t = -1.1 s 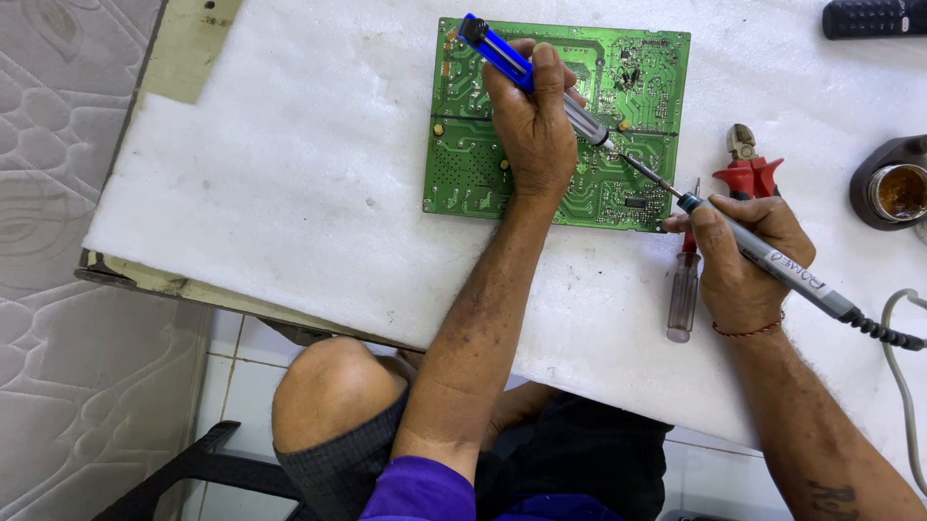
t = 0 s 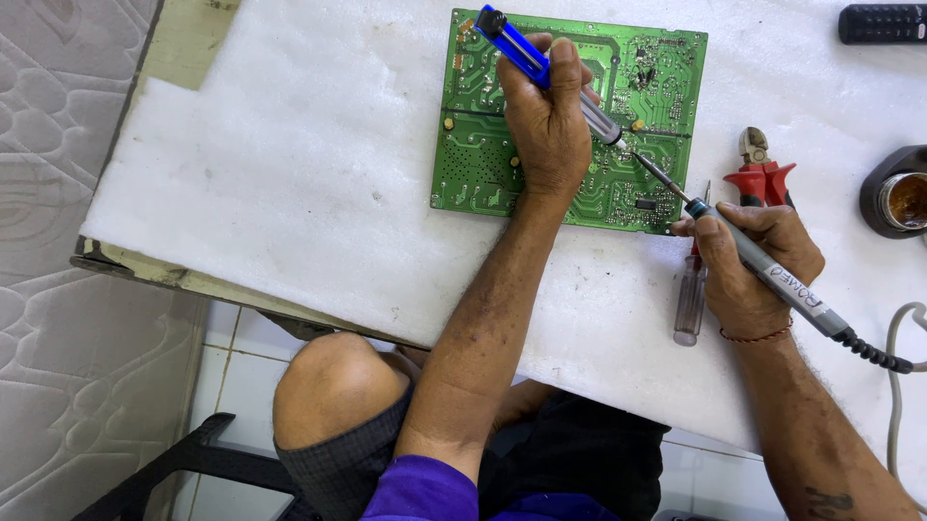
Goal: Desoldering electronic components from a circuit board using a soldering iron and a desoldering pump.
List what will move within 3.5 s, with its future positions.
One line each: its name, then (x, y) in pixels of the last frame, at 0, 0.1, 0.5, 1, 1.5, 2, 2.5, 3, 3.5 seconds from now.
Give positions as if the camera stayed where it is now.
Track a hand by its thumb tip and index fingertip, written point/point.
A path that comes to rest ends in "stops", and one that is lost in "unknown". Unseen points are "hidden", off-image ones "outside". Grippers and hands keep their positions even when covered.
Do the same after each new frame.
blue and silver desoldering pump: (553, 81) (554, 82) (555, 82) (554, 82) (556, 83) (555, 83) (545, 75) (607, 116) (670, 225)
gray soldering iron: (750, 253) (750, 253) (764, 237) (763, 237) (765, 239) (758, 238) (814, 239) (873, 239) (924, 244)
left hand: (564, 52)/(555, 43) (564, 51)/(555, 44) (565, 54)/(556, 43) (563, 53)/(554, 44) (565, 52)/(555, 45) (565, 53)/(555, 44) (545, 45)/(543, 42) (648, 102)/(646, 94) (692, 235)/(655, 124)
right hand: (708, 214)/(722, 219) (708, 213)/(721, 219) (721, 205)/(731, 220) (719, 206)/(728, 214) (721, 208)/(731, 215) (716, 208)/(723, 208) (780, 206)/(787, 209) (841, 196)/(846, 204) (894, 200)/(898, 210)

